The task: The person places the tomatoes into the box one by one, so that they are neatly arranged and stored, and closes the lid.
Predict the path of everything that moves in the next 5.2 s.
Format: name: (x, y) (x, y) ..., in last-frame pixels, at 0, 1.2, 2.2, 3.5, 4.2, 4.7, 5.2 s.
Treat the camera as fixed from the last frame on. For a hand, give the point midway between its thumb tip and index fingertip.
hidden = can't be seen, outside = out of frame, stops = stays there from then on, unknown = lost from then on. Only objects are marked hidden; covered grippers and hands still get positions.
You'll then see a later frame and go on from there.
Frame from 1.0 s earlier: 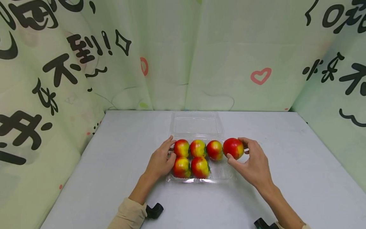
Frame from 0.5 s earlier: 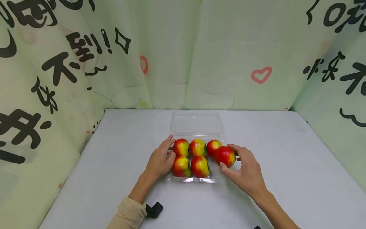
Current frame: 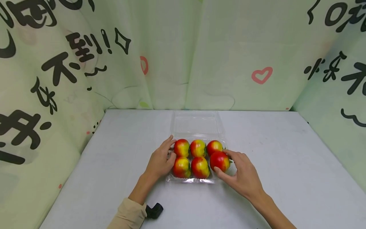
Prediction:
red and yellow tomato: (220, 162) (219, 168) (219, 167) (219, 167) (219, 167) (219, 164) (217, 152)
clear plastic clamshell box: (198, 150) (198, 150) (198, 150) (198, 148) (199, 143) (199, 140) (200, 133)
left hand: (180, 145) (180, 145) (179, 138) (177, 124) (177, 117) stops
right hand: (223, 159) (222, 161) (225, 134) (226, 125) (229, 118) (232, 116) (234, 117)

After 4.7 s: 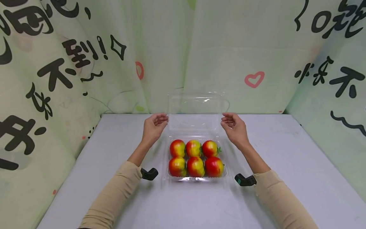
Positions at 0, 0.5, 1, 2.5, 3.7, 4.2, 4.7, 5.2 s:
red and yellow tomato: (214, 167) (212, 155) stops
left hand: (173, 118) (173, 119) (173, 126) (173, 148) (175, 160) stops
right hand: (226, 118) (228, 120) (229, 128) (232, 149) (227, 161) stops

